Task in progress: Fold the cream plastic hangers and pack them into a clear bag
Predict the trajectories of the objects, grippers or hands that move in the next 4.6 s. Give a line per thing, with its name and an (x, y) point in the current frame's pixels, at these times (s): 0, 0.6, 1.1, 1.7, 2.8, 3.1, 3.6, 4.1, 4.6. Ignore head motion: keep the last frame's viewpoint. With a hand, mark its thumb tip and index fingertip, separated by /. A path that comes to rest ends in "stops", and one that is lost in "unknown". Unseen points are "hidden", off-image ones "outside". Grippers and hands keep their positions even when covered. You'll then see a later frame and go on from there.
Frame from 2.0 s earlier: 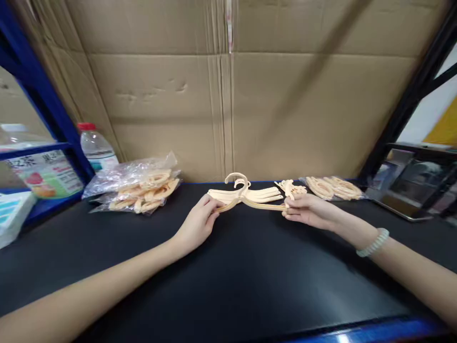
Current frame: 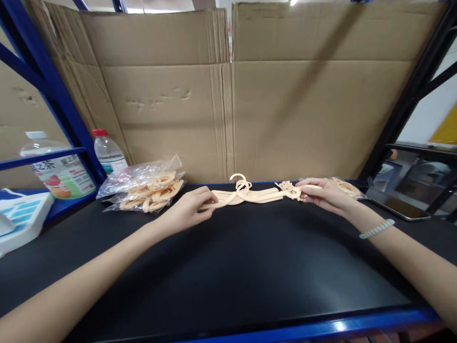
cream plastic hanger: (239, 193) (242, 223) stops
cream hanger end piece: (301, 191) (308, 223) (309, 224) (309, 224) (309, 223) (308, 224) (304, 221) stops
left hand: (212, 208)/(216, 208) (215, 227)/(217, 231) (217, 227)/(218, 230) (216, 227)/(217, 231) (214, 227)/(214, 231) (212, 227)/(214, 231) (214, 206)/(215, 206) (211, 205)/(214, 205) (208, 204)/(212, 203)
right hand: (300, 189)/(296, 187) (308, 225)/(308, 222) (309, 228)/(310, 223) (308, 228)/(308, 224) (308, 228)/(309, 223) (308, 228)/(309, 223) (304, 225)/(308, 221) (297, 212)/(302, 212) (291, 204)/(297, 207)

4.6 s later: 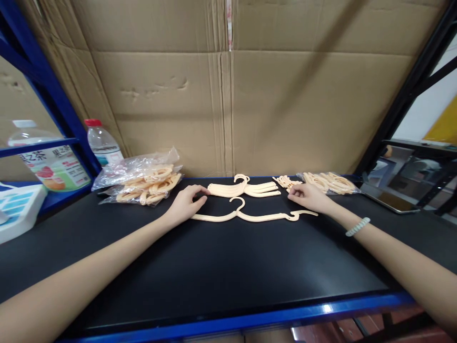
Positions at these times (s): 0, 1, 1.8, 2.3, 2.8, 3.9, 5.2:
cream plastic hanger: (243, 186) (242, 185) (243, 176) (237, 171) (240, 177) (240, 177) (243, 182)
left hand: (206, 197)/(209, 195) (206, 196)/(211, 189) (215, 198)/(219, 195) (210, 192)/(211, 200) (213, 193)/(213, 202) stops
right hand: (287, 196)/(293, 200) (277, 193)/(277, 195) (281, 188)/(286, 188) (292, 177)/(294, 178) (289, 185)/(286, 181) (289, 179)/(291, 179) (282, 195)/(286, 193)

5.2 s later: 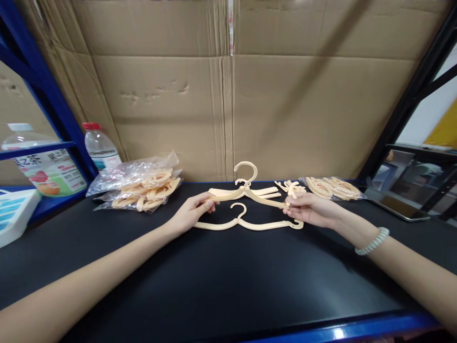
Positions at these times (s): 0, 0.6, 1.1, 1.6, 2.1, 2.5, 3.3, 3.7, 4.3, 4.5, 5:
cream plastic hanger: (246, 189) (242, 185) (241, 211) (237, 222) (239, 217) stops
cream plastic hanger: hidden hidden (244, 191) (244, 191) (244, 191) (244, 191) (235, 183) (242, 194) (237, 192) (238, 192) (231, 190)
cream hanger end piece: (291, 196) (296, 184) (308, 198) (302, 224) (302, 219) (306, 219) stops
cream hanger end piece: hidden hidden hidden hidden hidden hidden hidden hidden hidden (302, 181) (294, 176)
left hand: (215, 201)/(216, 210) (219, 206)/(225, 199) (210, 218)/(206, 225) (201, 232)/(202, 237) (202, 227)/(202, 229) (220, 203)/(224, 197) (217, 203)/(221, 198) (220, 212)/(224, 210) (217, 211)/(221, 211) (219, 212)/(222, 211) (218, 208)/(217, 210)
right hand: (286, 202)/(290, 200) (286, 202)/(291, 199) (306, 196)/(301, 195) (305, 228)/(306, 225) (305, 224)/(301, 221) (297, 209)/(294, 206) (308, 188)/(303, 188) (299, 192)/(289, 191) (305, 179)/(299, 179) (307, 178)/(302, 178) (310, 173)/(305, 175)

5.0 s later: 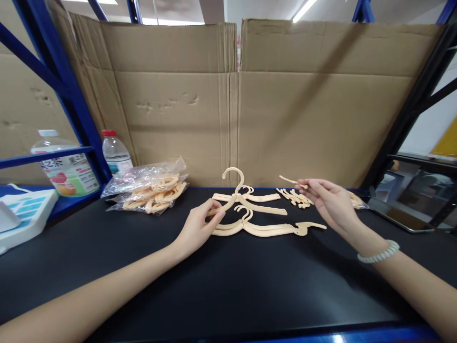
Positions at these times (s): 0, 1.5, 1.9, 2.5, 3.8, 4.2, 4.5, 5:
cream plastic hanger: (236, 195) (227, 216) (232, 221) (231, 219) (244, 221) stops
cream hanger end piece: (296, 184) (295, 191) (286, 204) (295, 197) (308, 227) (309, 228) (306, 226) (309, 222)
left hand: (223, 212)/(222, 214) (233, 215)/(231, 219) (237, 220)/(235, 225) (238, 220)/(238, 213) (217, 237)/(215, 243) (217, 235)/(216, 240) (218, 237)/(215, 242) (241, 251)/(235, 224)
right hand: (311, 182)/(306, 184) (283, 207)/(285, 206) (280, 220)/(282, 221) (280, 212)/(288, 211) (310, 229)/(305, 228) (307, 237)/(308, 235) (302, 230)/(307, 229) (264, 249)/(258, 220)

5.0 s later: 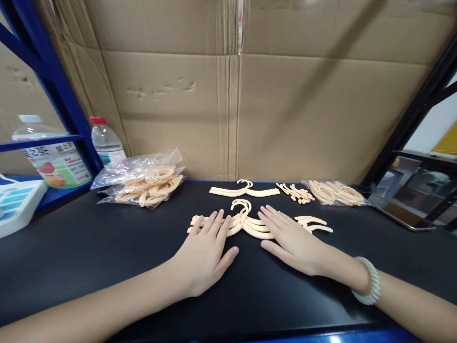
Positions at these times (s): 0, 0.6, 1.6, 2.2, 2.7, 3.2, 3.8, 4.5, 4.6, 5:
cream plastic hanger: (245, 190) (245, 190) (246, 191) (254, 179) (242, 187) (243, 191) stops
cream hanger end piece: hidden hidden hidden hidden hidden hidden (314, 185) (305, 181) (302, 177) (304, 182)
right hand: (262, 245)/(256, 215) (265, 228)/(259, 209) (278, 194)/(273, 191) (289, 189)/(292, 191) (280, 205)/(291, 204) (303, 185)/(300, 182) (311, 189)/(307, 191) (311, 183)/(311, 186) (306, 182)/(309, 185) (294, 197)/(294, 193)

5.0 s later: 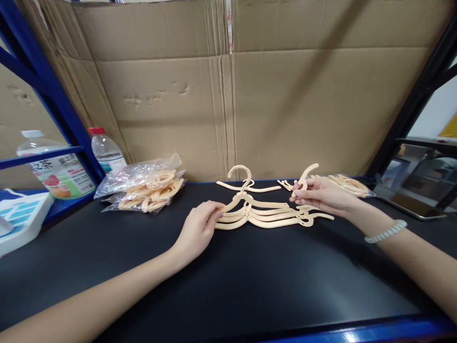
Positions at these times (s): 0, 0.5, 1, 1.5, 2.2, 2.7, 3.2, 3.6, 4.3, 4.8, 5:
cream plastic hanger: (243, 194) (246, 195) (250, 201) (246, 196) (234, 185) (247, 210) (248, 210) (250, 210) (251, 208) stops
cream hanger end piece: (304, 177) (298, 185) (294, 190) (296, 186) (299, 178) (311, 187) (312, 210) (312, 210) (306, 205) stops
left hand: (222, 211)/(226, 213) (222, 212)/(228, 212) (222, 213)/(230, 213) (222, 213)/(229, 213) (219, 207)/(220, 204) (216, 219)/(217, 223) (219, 230)/(219, 235) (220, 230)/(222, 234) (247, 255)/(244, 219) unknown
right hand: (295, 194)/(295, 190) (292, 201)/(296, 201) (290, 207)/(295, 205) (286, 209)/(293, 202) (292, 185)/(288, 185) (305, 192)/(303, 193) (312, 219)/(314, 218) (313, 221)/(318, 218) (270, 239)/(262, 212) (268, 233)/(262, 208) (267, 232)/(261, 207)

